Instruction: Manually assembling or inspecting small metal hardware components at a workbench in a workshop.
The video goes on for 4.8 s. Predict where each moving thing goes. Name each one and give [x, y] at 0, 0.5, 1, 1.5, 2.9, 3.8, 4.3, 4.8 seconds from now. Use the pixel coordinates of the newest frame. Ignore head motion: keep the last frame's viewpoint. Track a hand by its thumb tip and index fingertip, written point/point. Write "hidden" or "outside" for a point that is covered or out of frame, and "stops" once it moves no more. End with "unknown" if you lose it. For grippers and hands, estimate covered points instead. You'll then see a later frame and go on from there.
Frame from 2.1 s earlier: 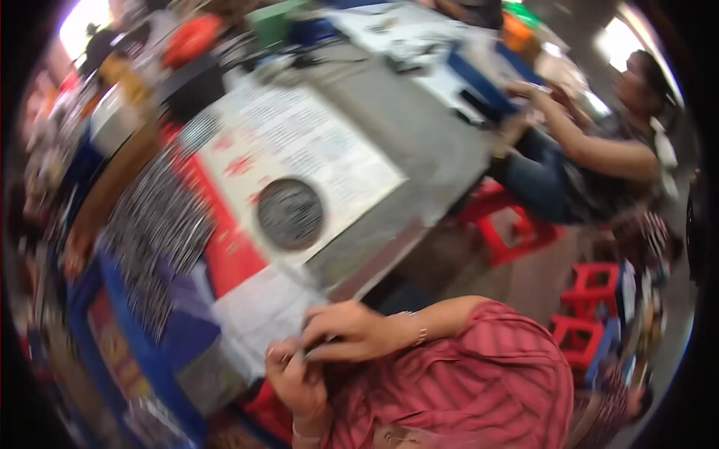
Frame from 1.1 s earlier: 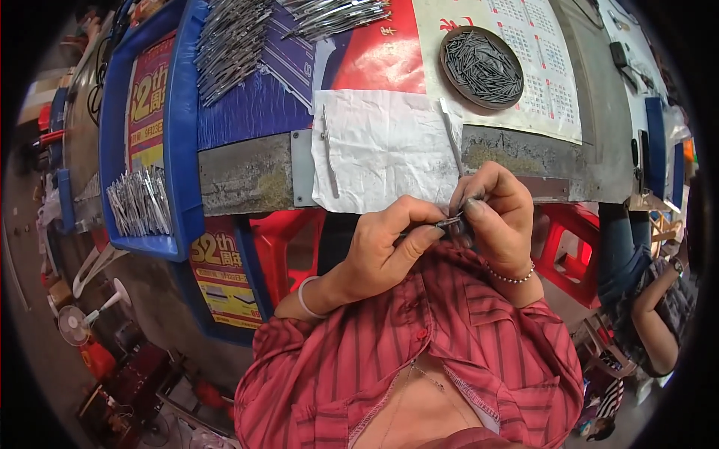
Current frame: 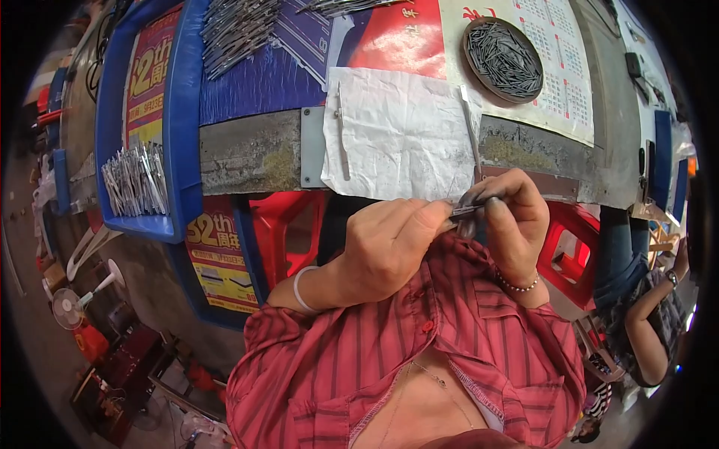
slim silver metal tool: [461, 211] [461, 208] [472, 201] [501, 135] hidden hidden hidden hidden
left hand: [441, 224]/[442, 207] [440, 220]/[445, 206] [449, 213]/[458, 199] [486, 132]/[504, 116] outside [147, 221]/[143, 215] [146, 182]/[142, 179] [127, 187]/[122, 185]
right hand: [484, 200]/[481, 200] [478, 200]/[477, 201] [489, 193]/[487, 196] [539, 163]/[535, 156] [546, 154]/[548, 152] outside [536, 85]/[530, 66] [511, 54]/[512, 49]

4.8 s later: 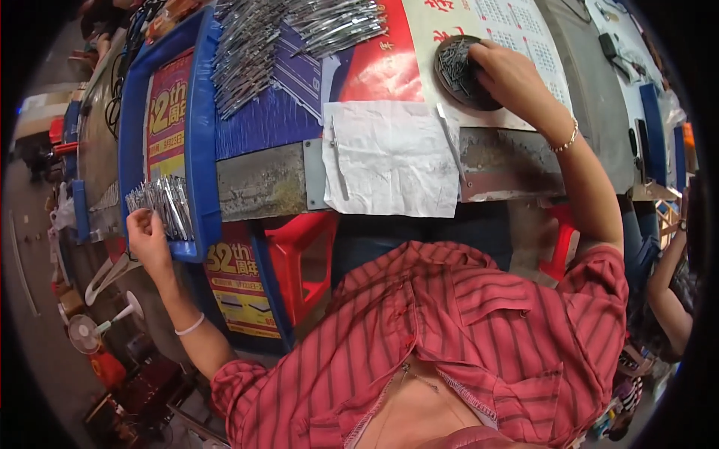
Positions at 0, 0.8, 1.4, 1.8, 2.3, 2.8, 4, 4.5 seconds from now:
slim silver metal tool: hidden [402, 171] [438, 193] [438, 194] [430, 196] [427, 198] [455, 104] outside
left hand: [152, 213]/[147, 211] [405, 186]/[407, 169] [434, 206]/[436, 187] [435, 207]/[437, 191] [430, 206]/[430, 189] [414, 195]/[439, 202] [453, 108]/[462, 105] outside
right hand: [482, 67]/[482, 63] [495, 82]/[491, 59] [461, 168]/[460, 169] [457, 167]/[459, 169] [446, 181]/[451, 180] [446, 172]/[445, 174] [519, 136]/[517, 129] [526, 159]/[531, 157]

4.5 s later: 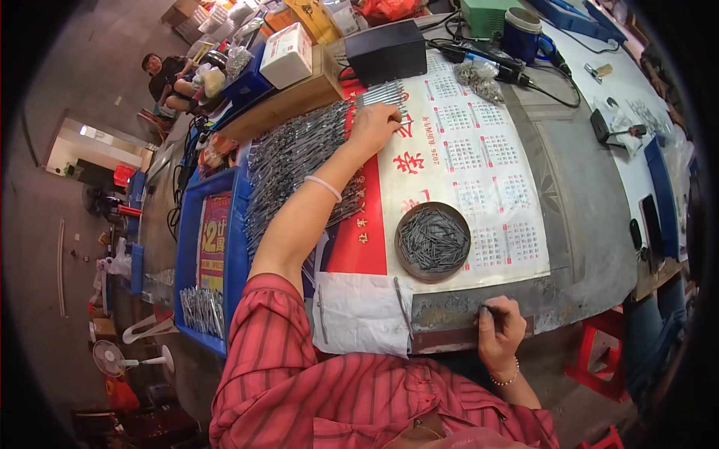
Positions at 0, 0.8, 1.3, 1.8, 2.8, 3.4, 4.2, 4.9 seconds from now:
slim silver metal tool: hidden hidden hidden hidden [210, 334] [365, 348] [382, 357] [385, 354]
left hand: [398, 126]/[395, 119] [221, 224]/[220, 217] [200, 334]/[197, 329] [214, 322]/[210, 315] [214, 334]/[204, 321] [364, 360]/[372, 335] [378, 363]/[387, 352] [381, 362]/[377, 353]
right hand: [483, 310]/[488, 307] [479, 291]/[482, 287] [389, 127]/[390, 124] [399, 164]/[393, 159] [446, 224]/[445, 216] [441, 244]/[437, 231] [387, 343]/[395, 341] [396, 347]/[398, 348]

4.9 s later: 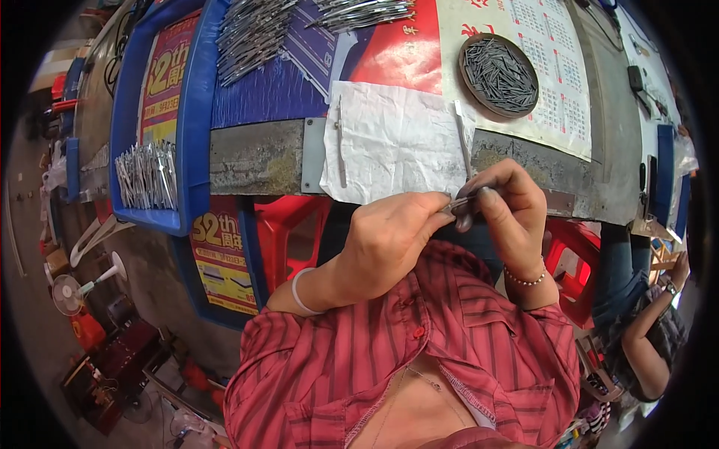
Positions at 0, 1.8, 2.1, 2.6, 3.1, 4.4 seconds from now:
slim silver metal tool: [457, 203] outside hidden hidden hidden hidden
left hand: [446, 217]/[448, 201] outside outside [160, 186]/[154, 181] [175, 176]/[167, 177] [405, 215]/[414, 186]
right hand: [475, 194]/[474, 195] [537, 179]/[547, 174] [544, 173]/[551, 166] [550, 153]/[551, 146] [547, 143]/[549, 134] [507, 83]/[514, 76]

